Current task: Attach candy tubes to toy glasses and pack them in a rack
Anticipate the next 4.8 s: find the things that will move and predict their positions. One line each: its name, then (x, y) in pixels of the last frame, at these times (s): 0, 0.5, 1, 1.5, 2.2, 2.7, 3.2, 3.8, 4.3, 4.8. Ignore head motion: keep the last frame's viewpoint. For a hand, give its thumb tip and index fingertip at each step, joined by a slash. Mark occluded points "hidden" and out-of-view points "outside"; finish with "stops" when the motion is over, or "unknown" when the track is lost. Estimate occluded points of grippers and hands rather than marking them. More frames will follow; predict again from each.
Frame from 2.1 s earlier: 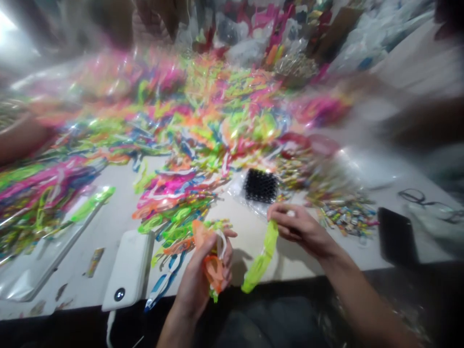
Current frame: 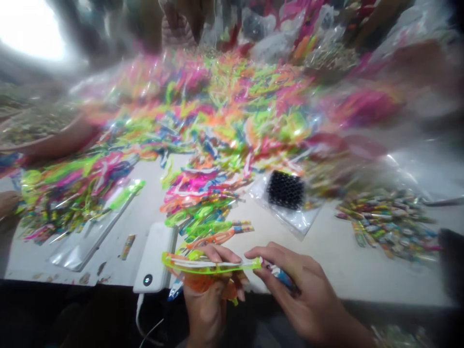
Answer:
lime and white toy glasses: (212, 265) (206, 208) (203, 219) (203, 219) (203, 219) (203, 219) (203, 219) hidden hidden hidden
orange and white toy glasses: (206, 284) (179, 259) (205, 257) (254, 280) (266, 288) (264, 287) (249, 270) (201, 209) stops
neon yellow and white toy glasses: hidden (189, 280) (203, 287) (233, 291) (243, 297) (234, 297) (224, 275) (154, 256) (230, 274) (233, 282)
candy tube with blue cap: (270, 268) (241, 213) (242, 224) stops
candy tube with blue cap: (284, 278) (252, 219) (251, 243) (269, 255) (274, 271) (282, 284) (264, 266) (248, 207) (238, 212) (238, 212)
left hand: (226, 267)/(217, 264) (156, 243)/(183, 237) (189, 238)/(201, 239) (254, 296)/(243, 276) (267, 305)/(258, 286) (255, 306)/(249, 286) (242, 272)/(240, 269) (141, 230)/(155, 235) (220, 247)/(231, 252) (224, 251)/(217, 242)
right hand: (255, 271)/(244, 259) (229, 213)/(226, 204) (232, 242)/(230, 243) (263, 268)/(248, 257) (282, 289)/(258, 265) (272, 285)/(256, 267) (257, 262)/(247, 261) (239, 209)/(229, 204) (261, 164)/(255, 161) (281, 143)/(282, 149)

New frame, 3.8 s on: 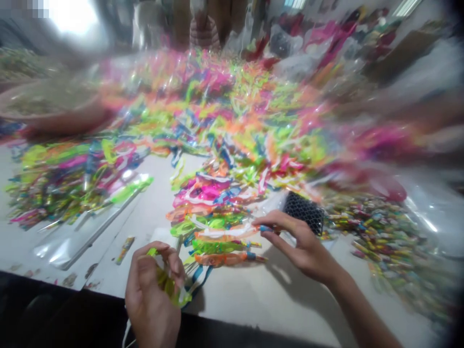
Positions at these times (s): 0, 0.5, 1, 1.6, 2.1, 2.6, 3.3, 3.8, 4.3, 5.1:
neon yellow and white toy glasses: (167, 280) (241, 307) (243, 318) (263, 303) (265, 288) (262, 293) (252, 280) (242, 284) (230, 307) (237, 315)
neon yellow toy glasses: hidden hidden hidden (253, 321) (257, 321) (245, 324) (238, 325) (257, 330) (248, 329) hidden
candy tube with blue cap: (265, 229) (251, 230) (251, 230) (251, 230) (251, 230) (251, 230) hidden hidden hidden hidden
candy tube with white cap: hidden hidden hidden hidden hidden (350, 266) (309, 297) (319, 301) (311, 317) (312, 322)
candy tube with white cap: hidden hidden hidden hidden hidden hidden (297, 274) (305, 292) (297, 313) (298, 320)
left hand: (156, 245)/(168, 251) (233, 273)/(242, 278) (239, 280)/(226, 263) (271, 293)/(246, 270) (274, 290)/(248, 267) (255, 279)/(233, 255) (246, 280)/(218, 260) (271, 293)/(245, 272) (279, 311)/(260, 310) (280, 306)/(275, 314)
right hand: (262, 233)/(251, 225) (280, 183)/(273, 178) (310, 166)/(308, 172) (321, 240)/(306, 227) (328, 235)/(320, 229) (348, 251)/(339, 237) (293, 271)/(279, 269) (287, 293)/(271, 281) (283, 307)/(263, 273) (295, 312)/(276, 286)

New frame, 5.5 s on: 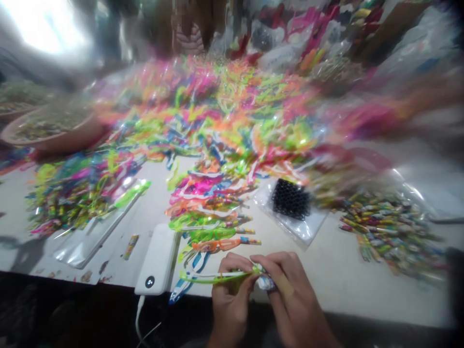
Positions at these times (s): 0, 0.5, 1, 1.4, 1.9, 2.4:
neon yellow and white toy glasses: (220, 276) (199, 248) (209, 229) stops
neon yellow toy glasses: hidden (215, 262) (216, 276) (239, 292) (238, 299) (262, 273)
candy tube with white cap: (261, 272) (236, 250) (250, 224) stops
candy tube with white cap: (265, 283) (245, 253) (254, 239) (258, 259) (263, 286) (285, 269)
left hand: (254, 270)/(249, 274) (228, 248)/(226, 247) (182, 241)/(202, 251) (225, 245)/(235, 261) (205, 245)/(230, 260) (262, 278)/(273, 276)
right hand: (275, 278)/(253, 259) (242, 250)/(227, 235) (247, 239)/(240, 227) (247, 277)/(235, 282) (249, 286)/(247, 287) (286, 268)/(274, 263)

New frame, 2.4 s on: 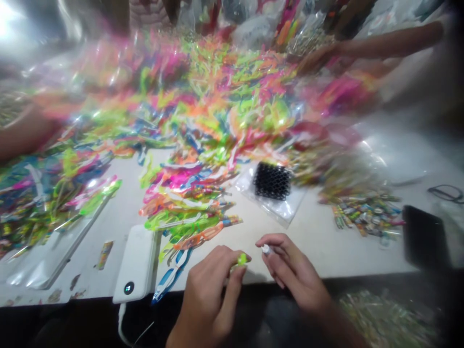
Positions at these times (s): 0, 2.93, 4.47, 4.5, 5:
neon yellow toy glasses: (239, 262) (188, 226) stops
candy tube with white cap: (268, 250) (233, 215) hidden hidden hidden
handful of colorful candy tubes: hidden (308, 177) (292, 213) (292, 214) (264, 228)
left hand: (241, 266)/(252, 261) (235, 252)/(251, 240) (264, 242)/(261, 224) (269, 241)/(263, 223) (261, 237)/(253, 224)
right hand: (266, 250)/(256, 247) (302, 173)/(305, 172) unknown

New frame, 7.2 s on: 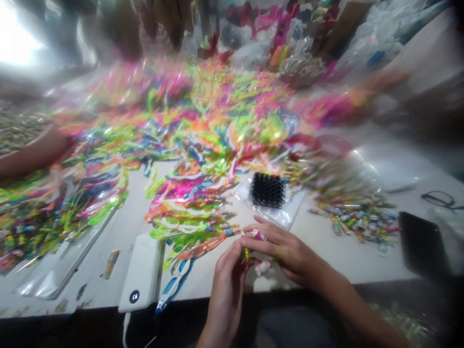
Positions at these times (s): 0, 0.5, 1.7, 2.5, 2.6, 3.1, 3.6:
handful of colorful candy tubes: (257, 252) (263, 254) (251, 237) (248, 243) (244, 240) (248, 237) (255, 237)
left hand: (243, 240)/(250, 235) (243, 241)/(251, 240) (253, 241)/(246, 231) (240, 248)/(238, 231) (243, 250)/(244, 231) (254, 254)/(263, 233) (256, 262)/(265, 245)
right hand: (270, 251)/(243, 242) (262, 253)/(241, 245) (278, 236)/(258, 250) (247, 258)/(241, 233) (250, 252)/(242, 232) (270, 235)/(253, 232) (257, 236)/(249, 228)

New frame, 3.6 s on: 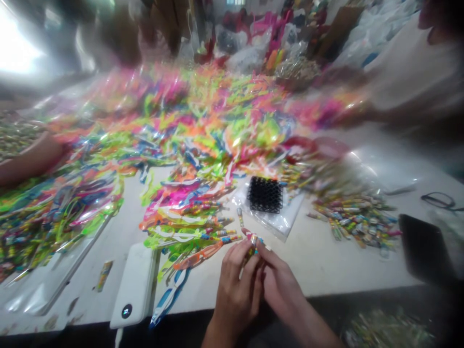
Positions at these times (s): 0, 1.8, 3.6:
handful of colorful candy tubes: (252, 245) (285, 243) (312, 321)
bright green toy glasses: hidden (233, 189) (231, 250)
left hand: (253, 271)/(262, 253) (229, 210)/(213, 193) (248, 250)/(238, 245)
right hand: (254, 245)/(246, 235) (274, 239)/(264, 232) (307, 310)/(305, 318)

